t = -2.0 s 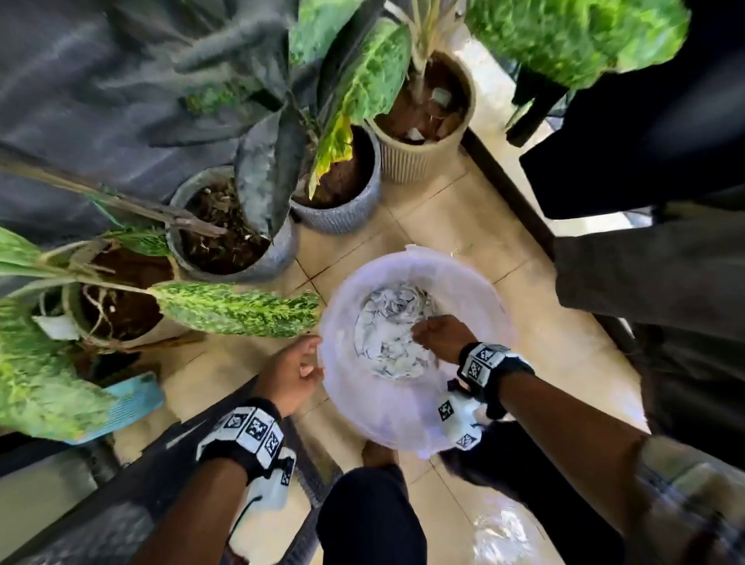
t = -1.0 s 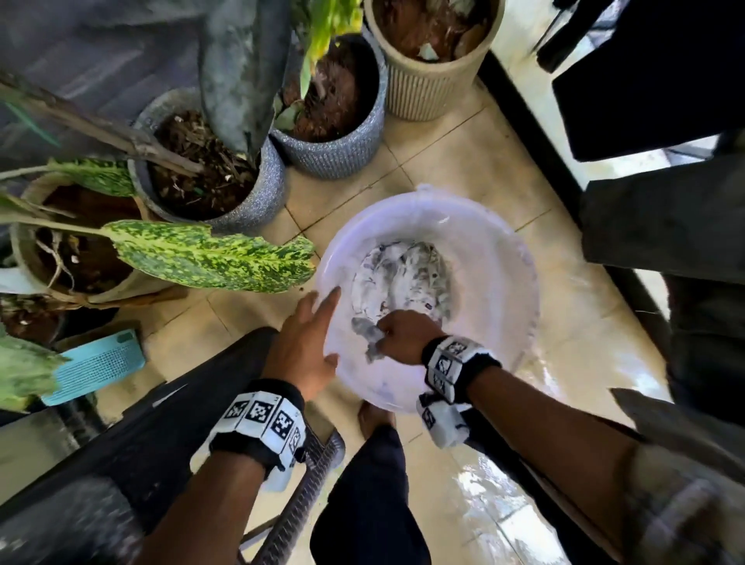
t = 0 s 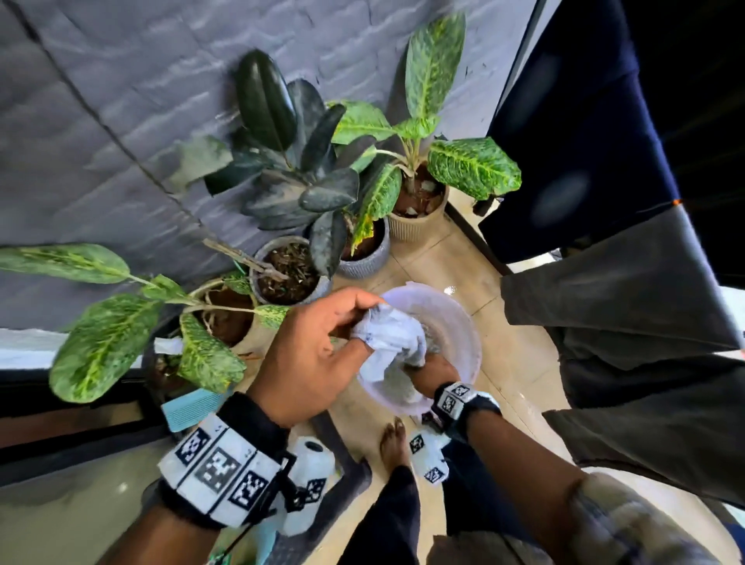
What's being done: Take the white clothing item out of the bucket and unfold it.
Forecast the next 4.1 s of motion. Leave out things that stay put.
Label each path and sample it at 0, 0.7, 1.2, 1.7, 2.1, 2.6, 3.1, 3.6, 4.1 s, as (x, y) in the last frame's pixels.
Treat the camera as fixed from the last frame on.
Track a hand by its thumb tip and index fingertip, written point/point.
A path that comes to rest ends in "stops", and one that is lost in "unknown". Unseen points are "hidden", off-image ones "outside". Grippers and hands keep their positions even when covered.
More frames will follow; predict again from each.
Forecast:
white garment: (391, 344) (418, 368) (427, 322) (461, 368) (438, 391) (441, 355) (439, 397) (447, 407) (435, 377)
left hand: (376, 336)/(393, 314) (390, 418)/(382, 371) (436, 369)/(408, 368) (439, 365)/(428, 379) (417, 314)/(406, 340) (419, 280)/(454, 315) (371, 306)/(402, 345) (363, 296)/(378, 329) (448, 268)/(459, 286)
right hand: (399, 362)/(405, 359) (446, 324)/(425, 321) (470, 290)/(444, 282) (497, 268)/(481, 264) (479, 373)/(479, 319) (437, 366)/(456, 324) (498, 339)/(511, 364) (486, 348)/(490, 345) (442, 393)/(431, 359)

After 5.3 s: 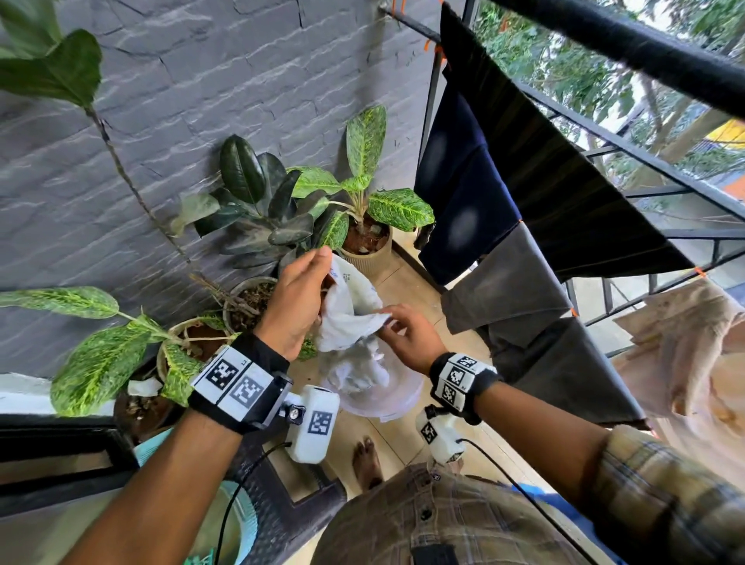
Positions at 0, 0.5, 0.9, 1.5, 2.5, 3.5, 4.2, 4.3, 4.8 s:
white garment: (352, 328) (370, 352) (378, 364) (369, 332) (387, 335) (375, 364) (364, 350) (373, 343) (491, 372)
left hand: (323, 245)/(332, 253) (360, 328)/(348, 278) (369, 324)/(375, 318) (378, 261)/(379, 270) (360, 324)/(363, 318) (315, 380)/(311, 379) (293, 309)/(276, 311) (294, 297)/(288, 295) (389, 345)/(361, 282)
right hand: (372, 328)/(371, 317) (362, 303)/(365, 302) (365, 300)/(372, 281) (390, 315)/(397, 318) (374, 305)/(392, 299) (434, 336)/(436, 342) (434, 322)/(462, 327) (451, 307)/(467, 315) (635, 330)/(630, 338)

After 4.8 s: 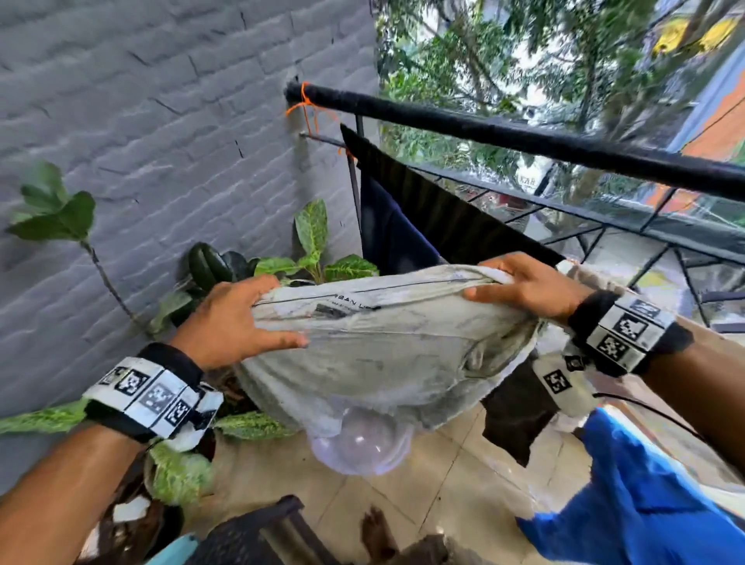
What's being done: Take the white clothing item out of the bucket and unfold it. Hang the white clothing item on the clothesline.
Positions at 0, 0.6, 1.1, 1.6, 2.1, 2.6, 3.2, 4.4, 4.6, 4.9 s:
white garment: (384, 344) (489, 462) outside outside hidden hidden hidden hidden hidden hidden
left hand: (307, 340)/(285, 306) (417, 400)/(405, 400) outside/(558, 556) outside unknown
right hand: (463, 290)/(469, 298) (633, 446)/(617, 434) outside unknown

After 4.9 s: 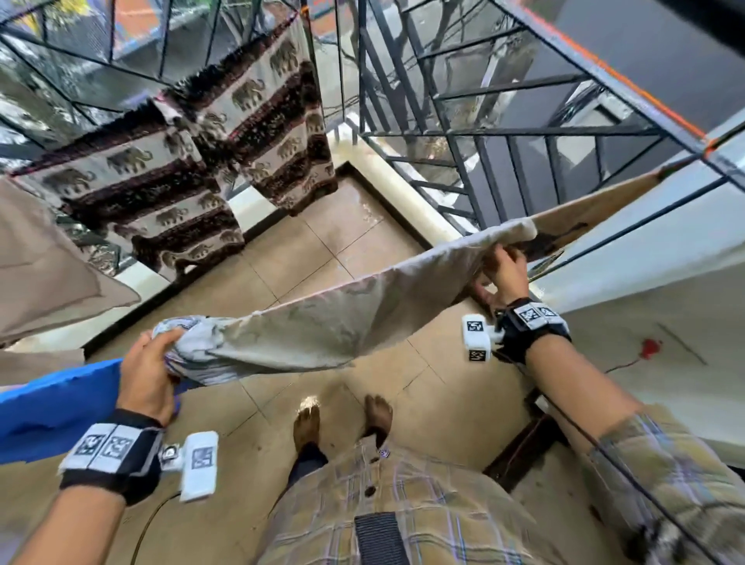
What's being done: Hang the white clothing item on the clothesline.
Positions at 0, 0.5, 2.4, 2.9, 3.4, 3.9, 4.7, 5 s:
white garment: (355, 315) (346, 303) (319, 317) (335, 305) (335, 305) (335, 305) (334, 304) (327, 306)
brown and purple patterned cloth: (588, 215) (588, 215) (588, 215) (552, 239) (520, 252) (541, 247) (545, 246) (548, 247)
left hand: (180, 329)/(185, 326) (132, 341)/(132, 334) (135, 349)/(125, 354) (163, 342)/(113, 338) (512, 225)/(501, 220) (542, 219)/(539, 223) (494, 250)/(486, 247) (485, 241)/(476, 244)
right hand: (492, 242)/(496, 242) (538, 129)/(534, 153) (466, 204)/(467, 210) (535, 213)/(533, 211) (645, 181)/(637, 184) (674, 169)/(662, 175) (597, 223)/(582, 213) (635, 204)/(618, 192)

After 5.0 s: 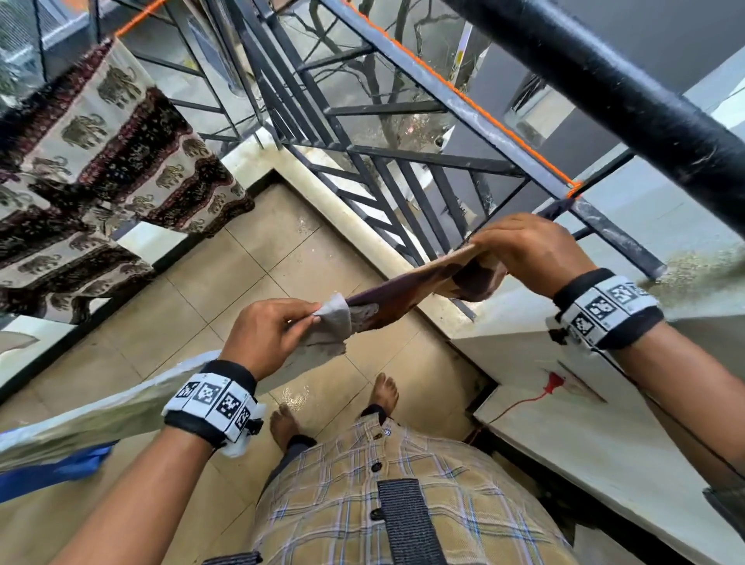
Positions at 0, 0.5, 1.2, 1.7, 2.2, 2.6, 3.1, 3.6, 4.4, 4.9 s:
white garment: (145, 402) (134, 406) (127, 415) (147, 403) (123, 414) (158, 400) (173, 397) (143, 405) (139, 399) (152, 396)
brown and purple patterned cloth: (448, 277) (463, 259) (444, 268) (469, 259) (473, 260) (463, 260) stops
left hand: (316, 318)/(321, 313) (279, 326)/(294, 310) (269, 331)/(295, 315) (316, 316)/(318, 315) (286, 328)/(281, 309) (126, 395)/(126, 381) (26, 451)/(23, 434) outside outside outside
right hand: (494, 258)/(475, 245) (401, 285)/(380, 265) (423, 280)/(407, 273) (370, 303)/(360, 292) (349, 298)/(339, 287) (271, 338)/(275, 325) (293, 312)/(289, 304) (281, 327)/(283, 323) (241, 301)/(243, 300) (248, 318)/(255, 311)

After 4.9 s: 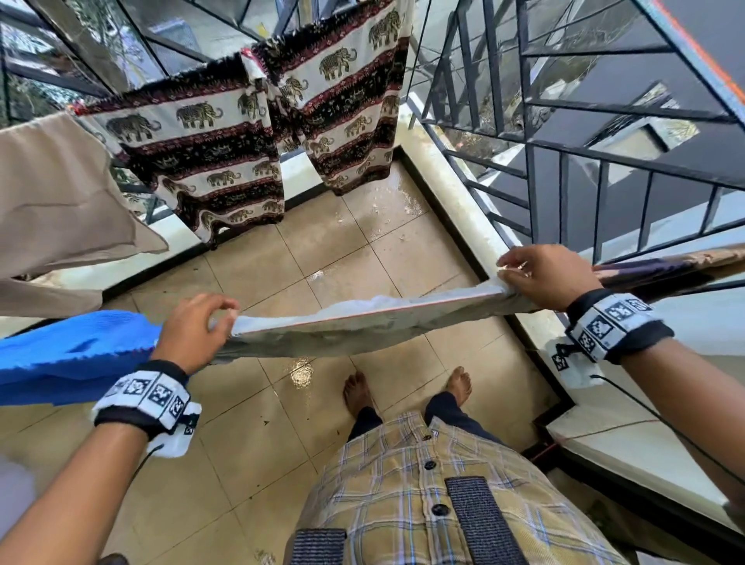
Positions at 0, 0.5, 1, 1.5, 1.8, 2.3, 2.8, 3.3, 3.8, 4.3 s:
white garment: (361, 324) (370, 326) (370, 302) (412, 319) (409, 320) (368, 326) (342, 335) (337, 345) (352, 338) (349, 337)
left hand: (230, 315)/(234, 312) (364, 310)/(367, 313) (360, 271)/(362, 277) (419, 310)/(419, 301) (402, 300)/(401, 299) (261, 324)/(258, 297) (200, 343)/(208, 339) (187, 350)/(199, 339) (221, 341)/(228, 338) (195, 339)/(204, 334)
right hand: (502, 271)/(501, 266) (481, 285)/(483, 289) (484, 242)/(482, 246) (518, 296)/(509, 281) (542, 285)/(522, 277) (490, 295)/(478, 276) (468, 296)/(459, 297) (475, 303)/(462, 303) (490, 301)/(480, 296) (495, 296)/(484, 292)

